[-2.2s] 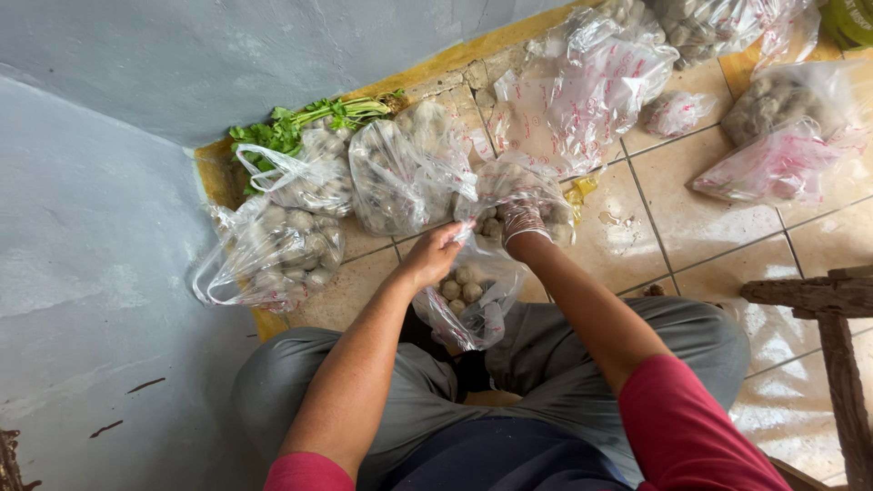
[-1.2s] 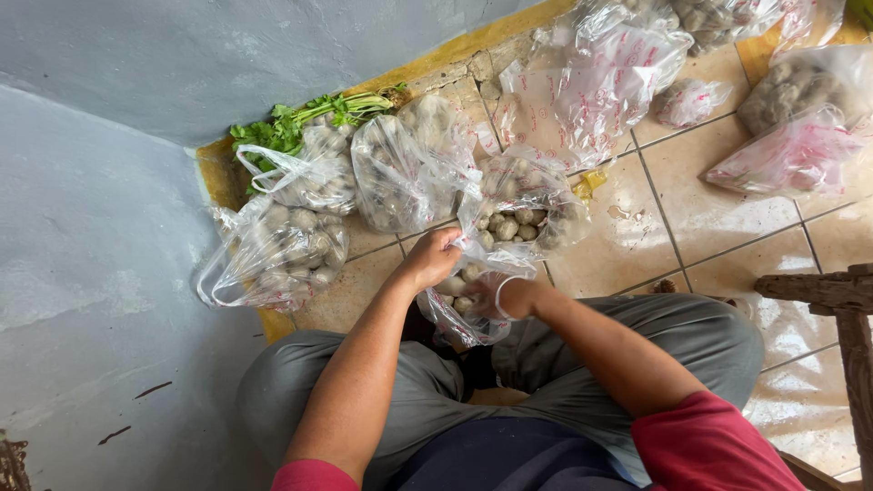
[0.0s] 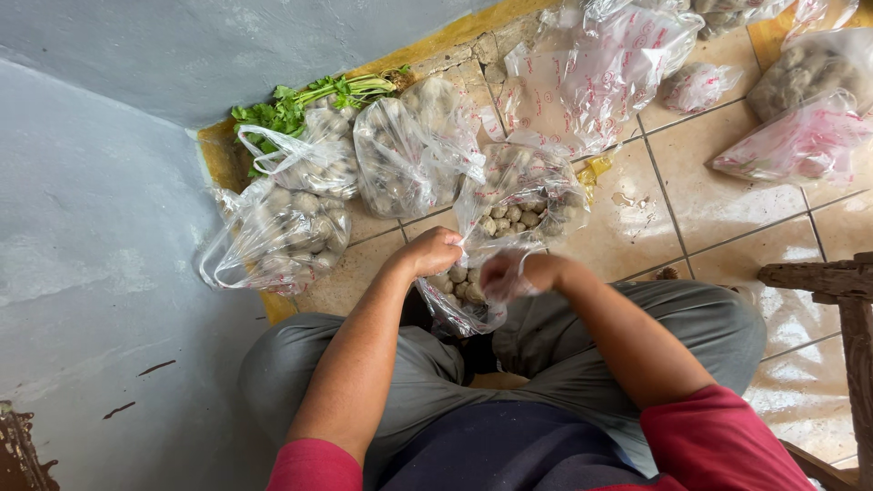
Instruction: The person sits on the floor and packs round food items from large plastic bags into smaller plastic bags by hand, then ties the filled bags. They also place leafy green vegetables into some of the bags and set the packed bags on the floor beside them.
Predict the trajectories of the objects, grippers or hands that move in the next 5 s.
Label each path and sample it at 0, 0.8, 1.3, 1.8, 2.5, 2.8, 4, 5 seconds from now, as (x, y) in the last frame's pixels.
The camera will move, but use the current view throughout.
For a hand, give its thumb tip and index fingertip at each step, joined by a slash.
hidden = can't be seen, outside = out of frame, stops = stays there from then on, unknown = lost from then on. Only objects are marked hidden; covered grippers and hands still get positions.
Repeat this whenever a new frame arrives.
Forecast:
left hand: (457, 254)/(459, 259) (466, 233)/(477, 218) (462, 227)/(467, 219) (470, 248)/(480, 206) (464, 251)/(472, 195) (466, 255)/(480, 196) (469, 229)/(472, 176) (466, 235)/(467, 177)
right hand: (487, 292)/(484, 289) (492, 244)/(487, 240) (456, 285)/(454, 269) (511, 216)/(509, 210) (467, 295)/(467, 287) (513, 217)/(509, 204) (502, 209)/(503, 203) (509, 203)/(510, 189)

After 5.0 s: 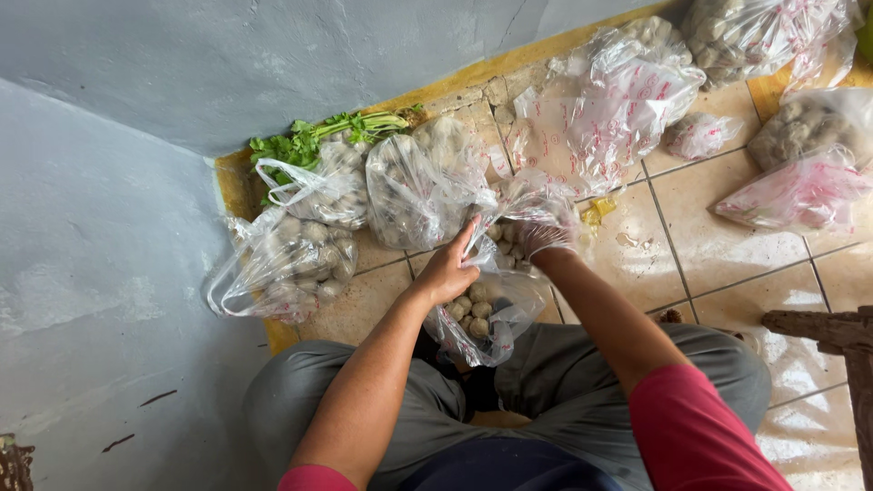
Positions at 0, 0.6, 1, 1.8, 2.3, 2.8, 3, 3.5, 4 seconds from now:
left hand: (472, 270)/(475, 213) (466, 277)/(476, 219) (470, 274)/(478, 216) (470, 280)/(483, 221) (471, 279)/(484, 223) (468, 276)/(481, 220) (467, 279)/(480, 224) (473, 282)/(490, 228) (477, 277)/(496, 253)
right hand: (515, 238)/(516, 225) (494, 284)/(491, 283) (508, 250)/(504, 232) (523, 241)/(522, 235) (527, 256)/(526, 244) (476, 311)/(472, 292) (513, 247)/(514, 238) (528, 248)/(530, 235) (497, 308)/(488, 303)

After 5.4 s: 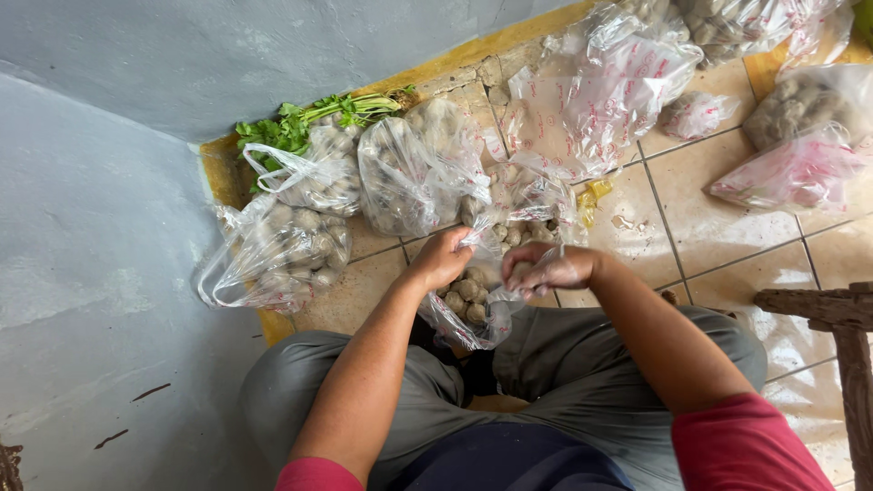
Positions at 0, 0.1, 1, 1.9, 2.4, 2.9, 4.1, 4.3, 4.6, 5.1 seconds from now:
left hand: (473, 248)/(475, 234) (471, 249)/(475, 236) (456, 250)/(467, 235) (461, 247)/(466, 203) (465, 249)/(473, 201) (464, 249)/(473, 203) (467, 257)/(479, 211) (466, 253)/(470, 210) (470, 239)/(470, 206) (472, 233)/(463, 219)
right hand: (515, 284)/(508, 281) (486, 301)/(480, 291) (512, 244)/(511, 239) (509, 254)/(508, 257) (500, 221)/(510, 217) (486, 227)/(490, 220) (487, 232)/(491, 221) (495, 236)/(498, 223) (497, 287)/(490, 263) (563, 260)/(560, 234)

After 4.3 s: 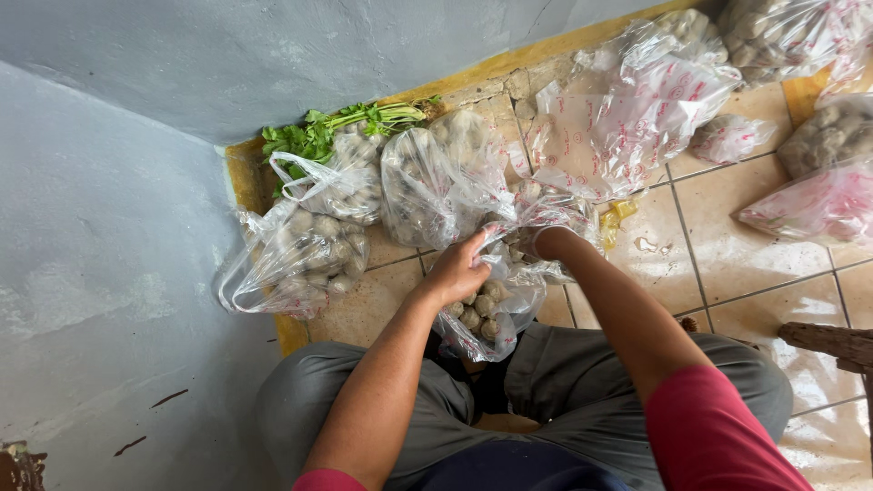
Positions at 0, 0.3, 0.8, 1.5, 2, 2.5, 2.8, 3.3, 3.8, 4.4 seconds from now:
clear plastic bag of meatballs: (486, 311) (479, 308) (477, 307) (478, 306) (478, 306) (478, 306) (478, 306) (467, 300) (493, 306) (472, 303)
red-printed clear bag of meatballs: (548, 225) (548, 225) (548, 225) (542, 220) (546, 206) (559, 167) (543, 156) stops
left hand: (485, 267)/(491, 224) (489, 253)/(491, 219) (492, 248)/(483, 232) (490, 252)/(483, 245) (549, 143)/(552, 127) (585, 114)/(602, 96) (499, 254)/(494, 192) (418, 244)/(413, 237) (433, 285)/(427, 277) (535, 333)/(535, 329)
right hand: (513, 250)/(517, 236) (514, 304)/(509, 279) (583, 279)/(581, 252) (581, 279)/(590, 259) (595, 234)/(618, 238) (565, 228)/(587, 232) (566, 232)/(580, 212) (540, 304)/(534, 292) (557, 291)/(559, 287) (482, 276)/(489, 270)

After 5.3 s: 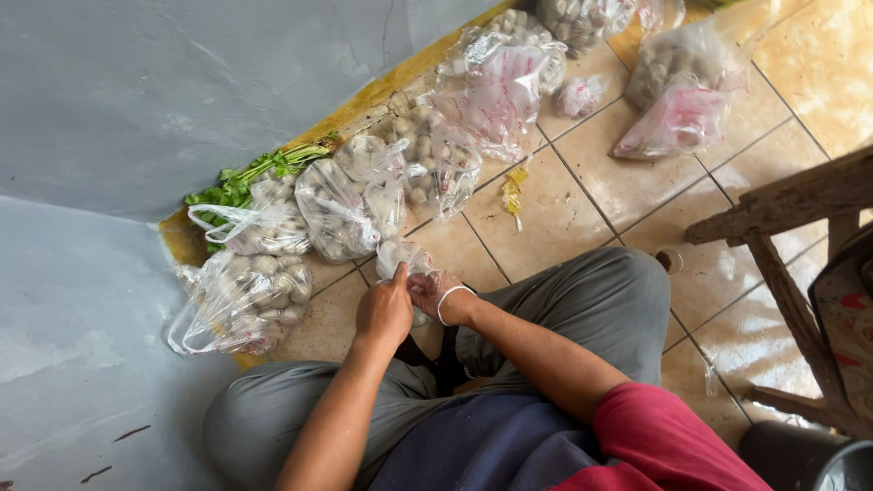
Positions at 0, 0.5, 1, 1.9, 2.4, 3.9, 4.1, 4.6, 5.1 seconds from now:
left hand: (405, 289)/(402, 265) (360, 257)/(349, 257) (410, 293)/(405, 294) (375, 244)/(389, 249) (410, 280)/(423, 253) (392, 268)/(397, 272) (407, 269)/(411, 277) (419, 282)/(413, 285) (413, 266)/(412, 259)
right hand: (406, 296)/(406, 290) (425, 268)/(427, 264) (425, 280)/(418, 282) (403, 275)/(406, 281) (419, 274)/(423, 273) (414, 271)/(421, 279) (419, 268)/(418, 274) (411, 263)/(410, 264) (417, 269)/(415, 265)

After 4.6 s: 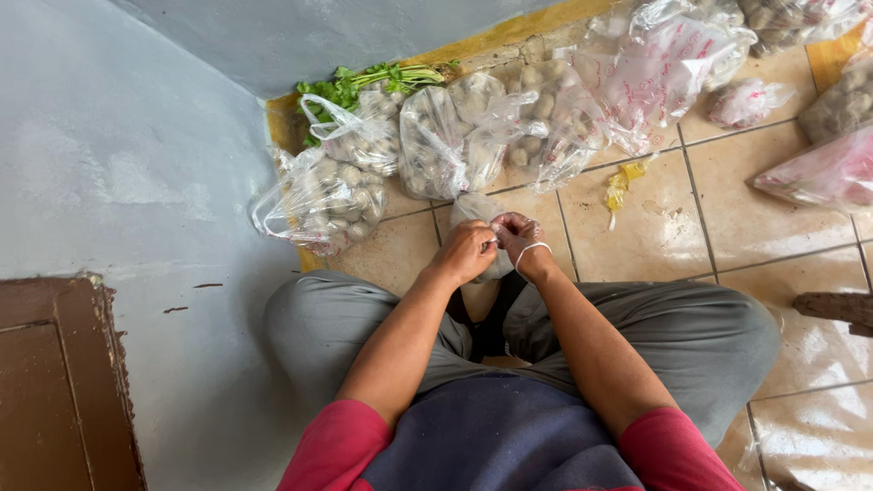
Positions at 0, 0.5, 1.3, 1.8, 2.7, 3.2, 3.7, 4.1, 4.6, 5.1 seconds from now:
clear plastic bag of meatballs: (479, 229) (475, 229) (476, 227) (477, 228) (534, 232) (509, 52) (506, 59) stops
clear handled bag of meatballs: (327, 199) (327, 199) (327, 199) (327, 199) (327, 199) (328, 201) (333, 194) (403, 244) (527, 227) (538, 244)
left hand: (496, 246)/(488, 247) (495, 228)/(497, 221) (485, 232)/(484, 229) (489, 216)/(494, 224) (281, 195)/(257, 174) (304, 222)/(265, 207) (315, 188)/(321, 200) (380, 182)/(397, 189) (491, 224)/(502, 221) (472, 249)/(481, 232)
right hand: (492, 224)/(491, 224) (495, 232)/(493, 227) (490, 232)/(493, 217) (486, 244)/(489, 211) (546, 196)/(556, 204) outside/(558, 5) (522, 120)/(521, 111) (476, 231)/(468, 217) (549, 246)/(553, 244) (615, 251)/(618, 229)

